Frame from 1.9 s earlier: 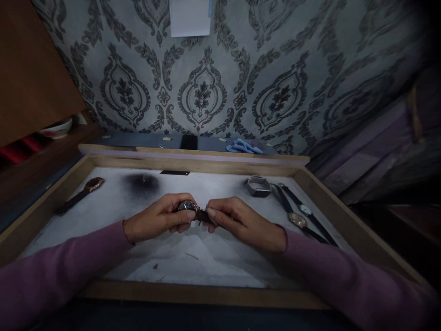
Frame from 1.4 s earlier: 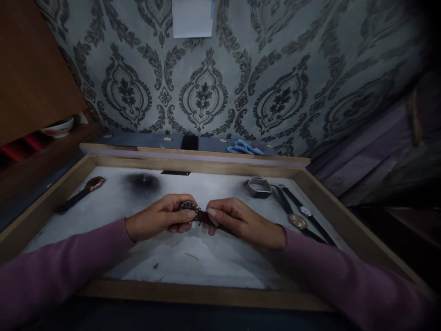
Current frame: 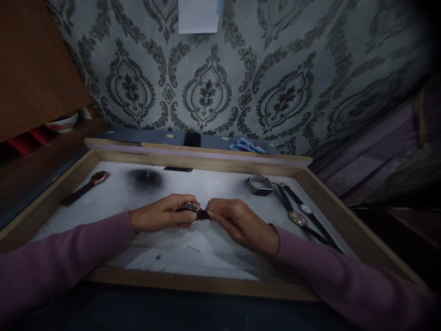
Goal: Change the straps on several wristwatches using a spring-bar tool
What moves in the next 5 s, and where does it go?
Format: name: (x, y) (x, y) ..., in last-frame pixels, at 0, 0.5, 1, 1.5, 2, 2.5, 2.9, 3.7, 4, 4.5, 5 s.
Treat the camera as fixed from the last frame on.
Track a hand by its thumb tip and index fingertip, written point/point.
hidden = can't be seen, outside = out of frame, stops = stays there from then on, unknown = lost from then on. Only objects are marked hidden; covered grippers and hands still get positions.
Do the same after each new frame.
round black and gold watch case: (190, 208) (190, 208) (190, 203) stops
left hand: (202, 215)/(193, 219) (203, 214)/(199, 218) (203, 208)/(197, 212) (202, 205)/(194, 209) (201, 205)/(192, 209) (201, 203)/(199, 208) (199, 202)/(197, 208) (199, 203)/(195, 209) stops
right hand: (207, 212)/(219, 226) (209, 211)/(219, 224) (210, 199)/(212, 216) (212, 194)/(212, 212) (209, 200)/(218, 217) (209, 204)/(214, 221) (208, 205)/(210, 222) stops

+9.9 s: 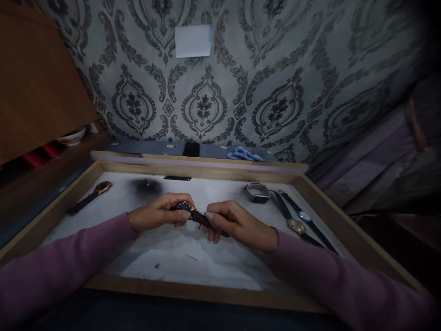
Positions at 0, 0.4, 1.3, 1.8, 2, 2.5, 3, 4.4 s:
right hand: (200, 215)/(206, 233) (201, 215)/(206, 233) (201, 217)/(207, 233) (200, 216)/(213, 234) (201, 216)/(213, 235) (203, 221)/(214, 235) (203, 214)/(213, 233) (206, 218)/(218, 232)

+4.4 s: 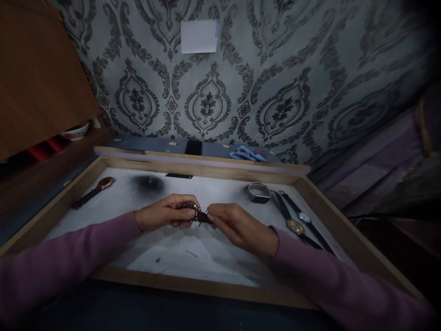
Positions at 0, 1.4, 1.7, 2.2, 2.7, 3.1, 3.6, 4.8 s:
left hand: (199, 213)/(197, 218) (201, 206)/(198, 212) (201, 208)/(197, 213) (201, 208)/(197, 213) (202, 208)/(198, 212) (202, 209)/(198, 212) (203, 205)/(200, 208) (203, 211)/(198, 213)
right hand: (208, 217)/(219, 230) (210, 208)/(219, 225) (209, 209)/(219, 227) (209, 209)/(219, 226) (212, 212)/(221, 227) stops

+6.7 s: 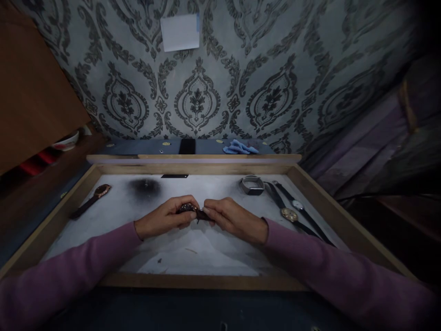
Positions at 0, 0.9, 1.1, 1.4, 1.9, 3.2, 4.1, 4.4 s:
left hand: (201, 214)/(198, 217) (198, 211)/(195, 217) (198, 210)/(196, 216) (199, 210)/(196, 216) (199, 210)/(197, 214) (199, 211)/(194, 216) (196, 204)/(193, 209) (196, 202)/(192, 208)

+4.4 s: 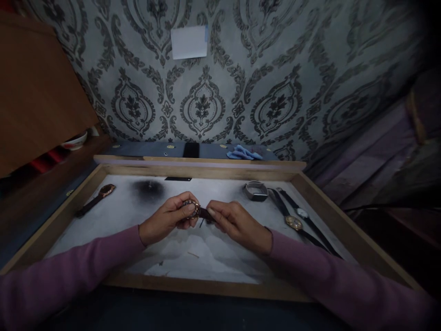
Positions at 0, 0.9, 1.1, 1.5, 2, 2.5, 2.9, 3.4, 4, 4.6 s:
round black and gold watch case: (192, 207) (191, 208) (192, 207) (192, 206) (192, 207) (193, 211) (191, 213) (191, 218) (183, 202) (182, 199)
dark brown leather strap: (206, 214) (206, 215) (206, 215) (206, 214) (206, 215) (208, 218) (206, 220) (206, 223) (201, 229) (203, 222)
left hand: (200, 205)/(196, 211) (199, 206)/(196, 211) (200, 205)/(197, 210) (199, 204)/(196, 209) (200, 204)/(197, 210) (200, 209)/(197, 214) (200, 211)/(197, 217) (201, 212)/(197, 219) (190, 194)/(189, 199) (191, 206)/(190, 201)
right hand: (206, 210)/(216, 225) (206, 211)/(215, 225) (207, 209)/(214, 225) (207, 210)/(216, 225) (207, 209)/(217, 225) (207, 213)/(218, 228) (205, 216)/(217, 229) (207, 227)/(212, 236) (202, 224)/(212, 237) (203, 218)/(214, 230)

